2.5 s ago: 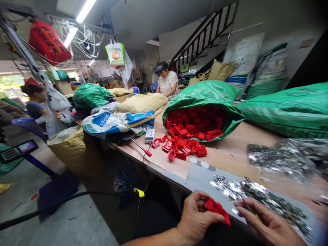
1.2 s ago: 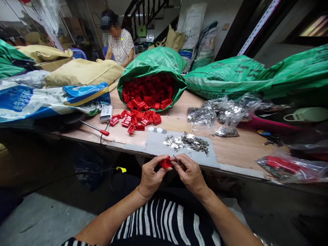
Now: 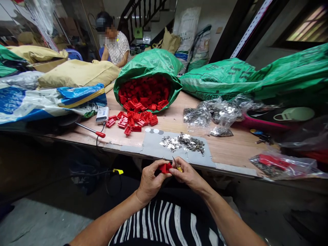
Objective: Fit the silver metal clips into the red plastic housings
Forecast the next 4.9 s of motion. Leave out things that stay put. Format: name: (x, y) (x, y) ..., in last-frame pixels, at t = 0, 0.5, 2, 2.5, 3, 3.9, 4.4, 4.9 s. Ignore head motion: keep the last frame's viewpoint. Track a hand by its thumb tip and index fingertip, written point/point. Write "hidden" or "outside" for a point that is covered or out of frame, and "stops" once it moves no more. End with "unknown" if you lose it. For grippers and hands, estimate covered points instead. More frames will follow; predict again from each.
red plastic housing: (165, 168) (167, 172) (161, 160) (161, 161) (162, 160) (157, 153) stops
small yellow-handled pick tool: (178, 166) (179, 170) (187, 147) (178, 164) (178, 163) (168, 157) hidden hidden
silver metal clip: hidden hidden (181, 145) (168, 163) hidden hidden hidden hidden
left hand: (170, 173)/(169, 163) (172, 178)/(171, 167) (162, 160)/(160, 151) (161, 159)/(162, 150) (164, 160)/(163, 150) (161, 157)/(163, 147) stops
right hand: (171, 168)/(175, 167) (173, 173)/(176, 171) (180, 147)/(180, 145) (166, 165)/(167, 167) (168, 166)/(167, 162) (168, 158)/(164, 157) stops

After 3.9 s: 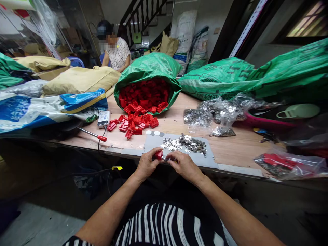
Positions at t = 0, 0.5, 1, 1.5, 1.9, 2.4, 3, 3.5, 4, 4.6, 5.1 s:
red plastic housing: (158, 155) (158, 156) (159, 156) (159, 157) (158, 154) (158, 154) (161, 156) (161, 156) (162, 157) (159, 156) (162, 162)
small yellow-handled pick tool: (170, 159) hidden hidden hidden hidden hidden hidden hidden hidden (176, 161) hidden
left hand: (163, 160)/(164, 149) (162, 160)/(164, 151) (163, 161)/(164, 152) (163, 161)/(164, 153) (163, 160)/(163, 152) (162, 157)/(160, 149) (164, 161)/(167, 151) (164, 162)/(167, 152) (165, 162)/(167, 155) (166, 158)/(163, 152) (159, 155)/(162, 157)
right hand: (169, 161)/(166, 159) (169, 160)/(166, 160) (170, 160)/(166, 160) (169, 160)/(166, 161) (169, 160)/(167, 161) (170, 160)/(168, 161) (173, 162)/(168, 161) (173, 162)/(167, 161) (171, 161)/(167, 161) (178, 161)/(173, 158) (170, 165)/(163, 158)

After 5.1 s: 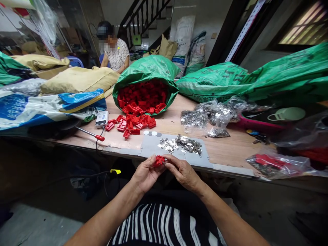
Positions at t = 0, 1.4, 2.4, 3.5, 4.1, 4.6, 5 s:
red plastic housing: (135, 132) (135, 131) (160, 166) (160, 163) (162, 166) stops
silver metal clip: hidden hidden (186, 151) (167, 161) (166, 163) hidden hidden
left hand: (156, 154)/(158, 157) (155, 167)/(154, 165) (163, 170)/(157, 161) (165, 168)/(162, 158) (164, 171)/(166, 161) stops
right hand: (166, 164)/(160, 157) (139, 138)/(138, 134) (188, 152)/(187, 151) (171, 162)/(168, 161) (172, 168)/(169, 169) (171, 165)/(167, 166) (169, 165)/(173, 166)

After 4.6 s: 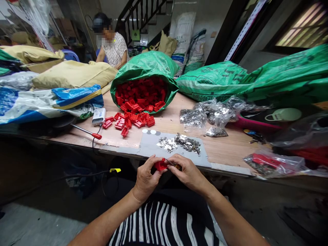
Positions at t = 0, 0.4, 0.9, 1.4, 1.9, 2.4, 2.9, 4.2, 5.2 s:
red plastic housing: (161, 165) (163, 167) (163, 170) (165, 169) (157, 159) (157, 157) (159, 156) (155, 152) (155, 152)
small yellow-handled pick tool: (174, 164) (176, 163) (175, 166) (175, 166) (176, 157) (177, 150) (174, 158) (166, 158) hidden
silver metal clip: hidden hidden hidden hidden hidden (169, 149) (167, 158) hidden hidden
left hand: (164, 168)/(163, 159) (166, 170)/(165, 161) (168, 176)/(166, 166) (168, 175)/(164, 164) (159, 162)/(156, 152) (159, 158)/(156, 147) (161, 156)/(159, 144) (158, 156)/(160, 148) (158, 156)/(160, 149)
right hand: (170, 164)/(167, 165) (168, 164)/(172, 165) (167, 169)/(172, 166) (171, 169)/(172, 167) (170, 151)/(169, 152) (170, 150)/(170, 151) (166, 160)/(168, 163) (165, 157)/(161, 157) (163, 156)/(160, 156)

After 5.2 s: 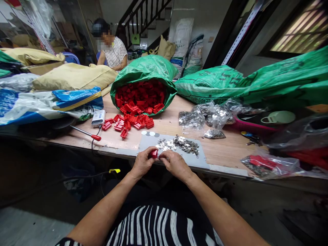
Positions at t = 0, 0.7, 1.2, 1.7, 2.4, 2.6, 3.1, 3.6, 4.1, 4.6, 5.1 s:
red plastic housing: (154, 154) (156, 160) (157, 161) hidden hidden hidden hidden hidden hidden hidden hidden
red plastic housing: (124, 133) (124, 133) (124, 133) (124, 133) (126, 133) (129, 140) (151, 181) (151, 176) (149, 174) (134, 161) (144, 163)
silver metal clip: hidden hidden hidden hidden hidden hidden hidden hidden hidden (185, 148) (181, 154)
left hand: (157, 158)/(158, 150) (153, 153)/(154, 156) (154, 154)/(157, 157) (158, 170)/(155, 166) (153, 167)/(153, 166) (145, 163)/(149, 164) (152, 182)/(156, 175) (150, 176)/(151, 169) (150, 174)/(149, 167) (137, 161)/(131, 156) (148, 165)/(142, 158)
right hand: (162, 158)/(159, 158) (164, 164)/(158, 155) (165, 159)/(158, 158) (149, 151)/(145, 146) (127, 140)/(126, 138) (134, 148)/(130, 145) (161, 191)/(152, 187) (190, 150)/(189, 150) (185, 149)/(185, 148) (188, 149)/(187, 150) (185, 153)/(184, 154)

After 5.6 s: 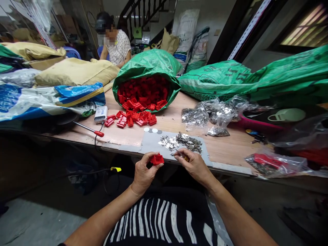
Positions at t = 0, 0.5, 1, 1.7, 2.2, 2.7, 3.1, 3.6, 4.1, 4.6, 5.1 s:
red plastic housing: (157, 160) (160, 164) (160, 163) (164, 169) (162, 164) (158, 162) (158, 159) (161, 159) (162, 159) (158, 155) (156, 150)
small yellow-handled pick tool: (184, 156) (171, 162) (175, 161) (175, 166) (174, 161) (176, 158) (178, 156) (173, 159) (173, 161) (174, 153) (169, 155)
silver metal clip: (173, 154) (164, 159) hidden hidden hidden hidden hidden hidden hidden hidden hidden
silver metal clip: hidden hidden hidden hidden hidden (171, 148) (169, 157) (166, 160) hidden hidden hidden
left hand: (162, 165)/(158, 154) (165, 168)/(163, 156) (164, 167)/(162, 156) (169, 174)/(166, 164) (166, 169)/(161, 161) (165, 166)/(159, 158) (163, 163)/(160, 153) (164, 163)/(163, 151) (164, 161)/(163, 150) (163, 158)/(161, 149) (159, 155)/(162, 145)
right hand: (176, 156)/(175, 156) (166, 162)/(163, 163) (167, 160)/(170, 161) (169, 168)/(172, 166) (171, 162)/(173, 163) (172, 150)/(172, 150) (169, 155)/(173, 155) (165, 160)/(169, 159) (166, 161)/(171, 160) (169, 152)/(167, 151) (167, 156)/(163, 154)

